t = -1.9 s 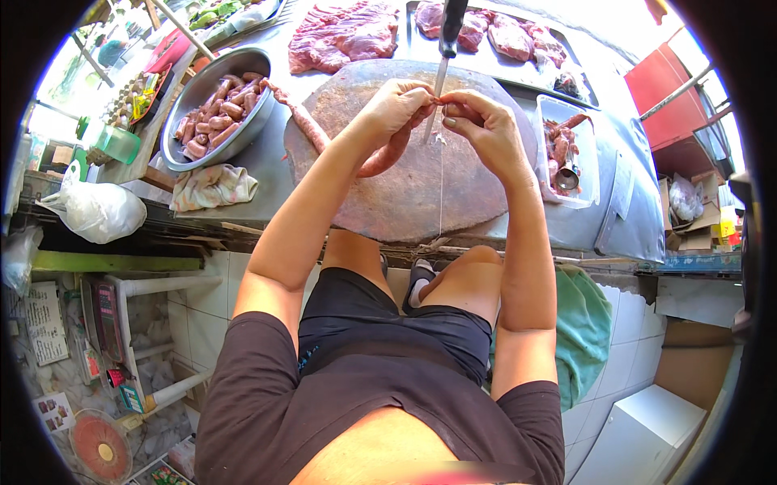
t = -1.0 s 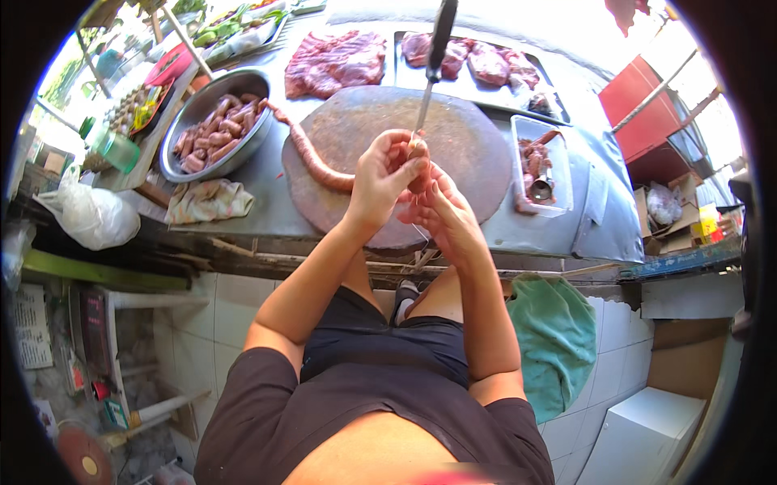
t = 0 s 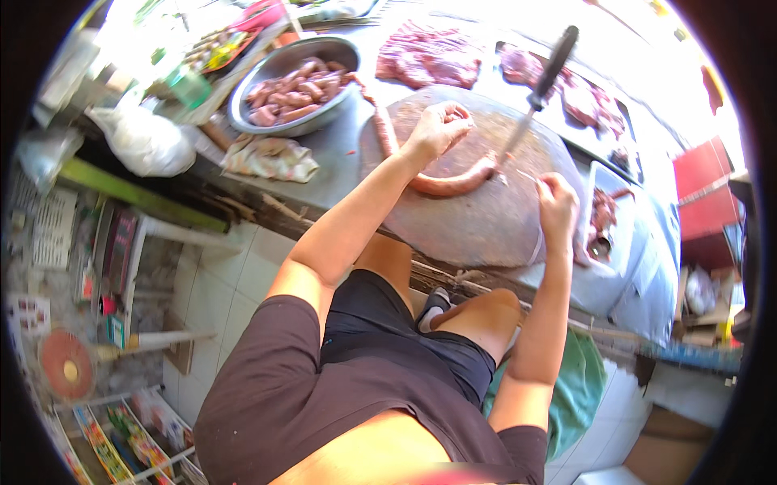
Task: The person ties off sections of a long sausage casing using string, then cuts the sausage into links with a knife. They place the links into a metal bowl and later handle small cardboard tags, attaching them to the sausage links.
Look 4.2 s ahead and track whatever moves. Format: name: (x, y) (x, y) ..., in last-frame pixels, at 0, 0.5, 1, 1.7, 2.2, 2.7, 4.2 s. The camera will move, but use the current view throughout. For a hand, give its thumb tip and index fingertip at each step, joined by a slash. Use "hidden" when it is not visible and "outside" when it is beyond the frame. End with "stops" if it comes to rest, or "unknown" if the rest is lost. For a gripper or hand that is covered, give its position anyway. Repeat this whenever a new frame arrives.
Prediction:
thin white string: (522, 173) (505, 198) (505, 237) (474, 227) (484, 229) (503, 247) (507, 254)
left hand: (462, 119)/(463, 117) (447, 159)/(457, 141) (497, 246)/(496, 236) (459, 198)/(493, 193) (470, 196)/(492, 204) (501, 263)/(499, 262) (508, 258)/(513, 241)
right hand: (542, 183)/(542, 181) (525, 208)/(524, 207) (522, 240)/(524, 238) (480, 236)/(485, 217) (495, 247)/(495, 248) (508, 247)/(513, 252) (516, 262)/(518, 268)

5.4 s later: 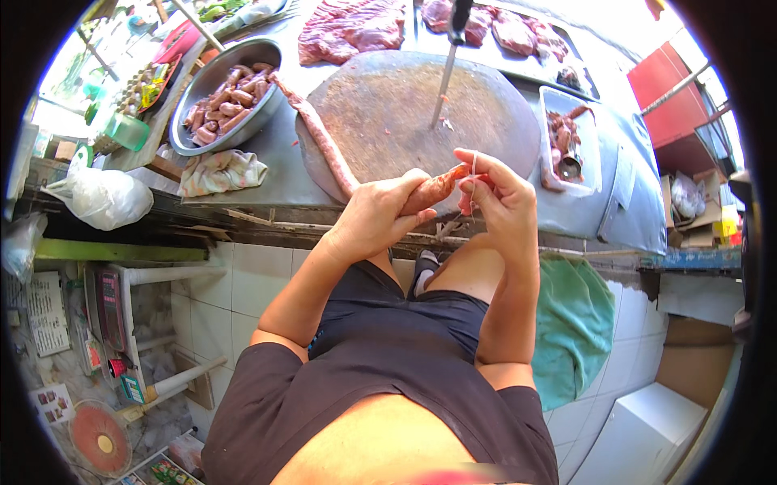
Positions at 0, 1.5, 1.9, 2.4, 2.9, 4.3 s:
long sausage: (347, 184) (333, 196) (357, 168) (362, 182) (355, 168) (340, 164)
thin white string: (474, 176) (468, 224) (489, 198) (480, 196) (481, 205) (474, 196)
left hand: (426, 214)/(426, 182) (436, 187)/(443, 202) (436, 179)/(443, 207) (434, 194)/(434, 217) (414, 174)/(415, 199) (408, 182)/(446, 199)
right hand: (467, 181)/(461, 159) (492, 238)/(477, 226) (558, 175)/(555, 171) (564, 144)/(550, 145) (585, 151)/(578, 147) (499, 164)/(496, 160)

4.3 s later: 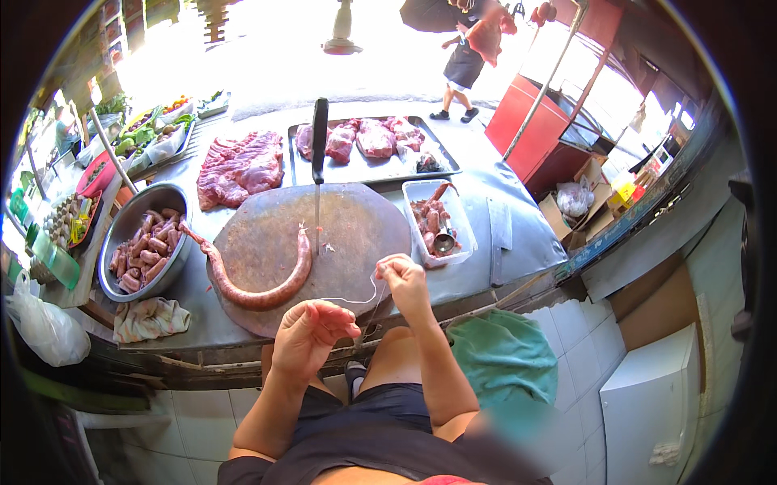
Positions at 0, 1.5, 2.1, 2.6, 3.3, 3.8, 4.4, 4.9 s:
thin white string: (362, 301) (334, 294) (332, 292) (331, 292) (332, 292) (346, 305) (356, 314) (367, 322)
left hand: (305, 305)/(337, 310) (338, 299)/(341, 300) (340, 302)/(342, 301) (340, 302)/(343, 298) (341, 304)/(342, 299) (317, 289)/(334, 281) (328, 300)/(339, 277) (349, 310)/(359, 330)
right hand: (378, 267)/(375, 264) (348, 290)/(343, 286) (348, 290)/(343, 287) (348, 289)/(343, 286) (350, 288)/(343, 285) (357, 283)/(351, 275) (333, 318)/(331, 315) (372, 306)/(367, 308)

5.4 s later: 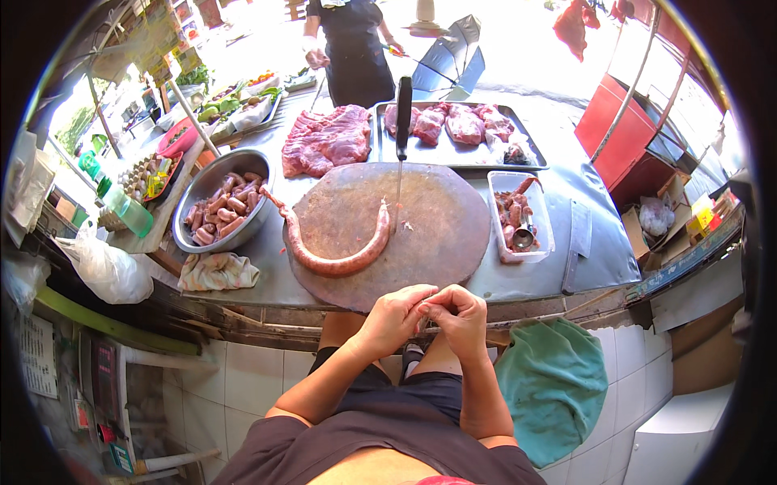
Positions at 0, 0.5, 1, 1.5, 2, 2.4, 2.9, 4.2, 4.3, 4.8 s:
thin white string: (430, 301) (430, 297) (416, 283) (452, 257) hidden hidden hidden hidden hidden hidden
cardboard sachet strip with hook: hidden hidden hidden (293, 6) (293, 6) (293, 6) (294, 0) (277, 9) outside outside
left hand: (425, 307)/(431, 294) (429, 310)/(432, 300) (424, 301)/(424, 291) (368, 265)/(384, 265) (240, 35)/(256, 42) outside (304, 2)/(290, 1) outside outside outside
right hand: (423, 305)/(429, 306) (440, 297)/(438, 299) (430, 306)/(434, 305) (498, 245)/(497, 248) (536, 188)/(533, 183) (507, 271)/(515, 275) (507, 89)/(505, 85) outside outside outside

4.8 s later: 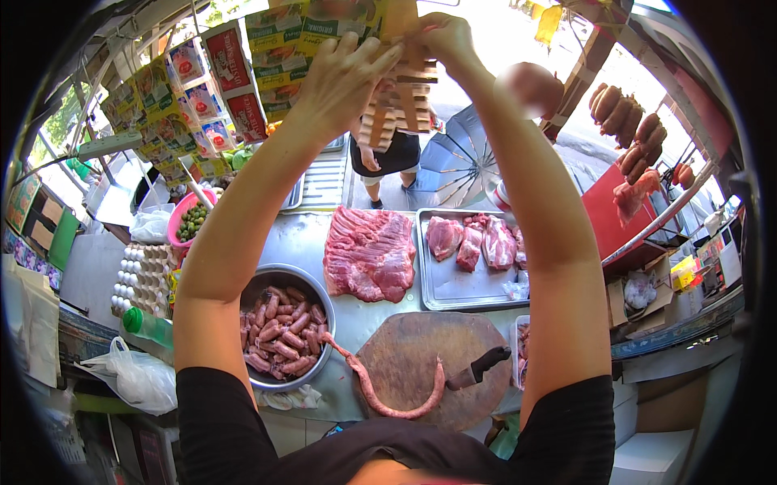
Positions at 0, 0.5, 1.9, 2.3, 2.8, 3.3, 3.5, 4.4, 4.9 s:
cardboard sachet strip with hook: (380, 115) (397, 111) (383, 66) (328, 81) (314, 75) (312, 90) (324, 85) (321, 90) (319, 79)
cardboard sachet strip: (415, 85) (448, 90) (441, 94) (387, 104) (357, 125) stops
strip of yellow-green seasoning packets: (279, 61) (279, 61) (279, 61) (279, 61) (262, 81) (249, 88) (246, 87) (273, 95) (276, 75)
left hand: (379, 72)/(389, 51) (400, 44)/(403, 42) (421, 69)/(398, 50) (343, 111)/(351, 110) (323, 121)/(299, 100) (293, 124)/(276, 106) (296, 119)/(279, 101) (312, 51)/(338, 25) (289, 51)/(299, 28)
right hand: (405, 35)/(406, 28) (433, 26)/(434, 20) (436, 37)/(427, 28) (414, 78)/(413, 67) (341, 97)/(343, 74) (300, 99)/(310, 90) (319, 100)/(323, 91) (323, 97)/(323, 93) (329, 105)/(341, 108)

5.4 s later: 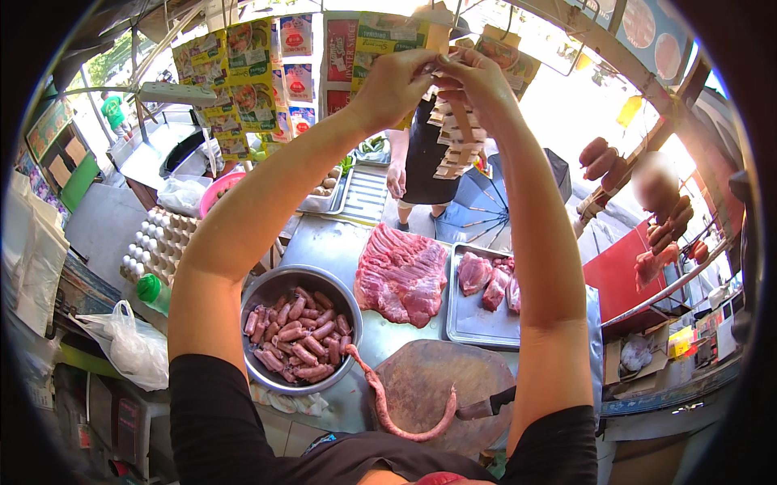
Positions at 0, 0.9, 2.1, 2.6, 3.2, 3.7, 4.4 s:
cardboard sachet strip with hook: (459, 112) (447, 129) (450, 131) (423, 149) (451, 271) (424, 299) (417, 329)
strip of yellow-green seasoning packets: (386, 51) (388, 76) (385, 81) (390, 85) (279, 164) hidden hidden
left hand: (428, 74)/(439, 60) (405, 22)/(408, 14) (416, 20)/(429, 15) (413, 16)/(413, 16) (389, 159)/(382, 148) (389, 243)/(405, 238) (405, 298)/(412, 299)
right hand: (437, 59)/(436, 59) (426, 32)/(433, 7) (409, 6)/(401, 4) (392, 52)/(391, 56) (413, 217)/(419, 225) (397, 237)/(397, 232) (424, 351)/(436, 328)

